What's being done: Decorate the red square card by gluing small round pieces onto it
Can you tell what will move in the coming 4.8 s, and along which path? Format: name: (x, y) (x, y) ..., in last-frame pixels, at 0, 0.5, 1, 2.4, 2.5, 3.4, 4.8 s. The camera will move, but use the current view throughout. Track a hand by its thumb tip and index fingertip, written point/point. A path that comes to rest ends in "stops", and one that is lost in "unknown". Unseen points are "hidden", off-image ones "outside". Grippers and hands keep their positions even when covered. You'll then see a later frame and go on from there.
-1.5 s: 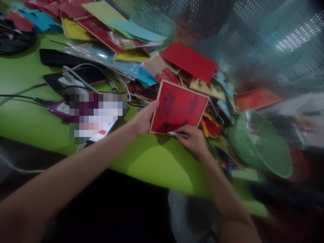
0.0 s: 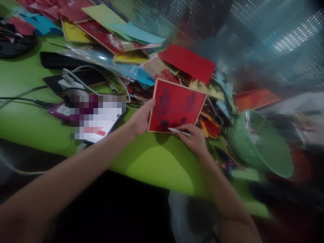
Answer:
right hand: (177, 132)/(175, 130) (175, 134)/(173, 132) (176, 132)/(174, 131) (174, 133)/(173, 132) (175, 133)/(173, 132) (176, 132)/(174, 130) (171, 133)/(169, 131)

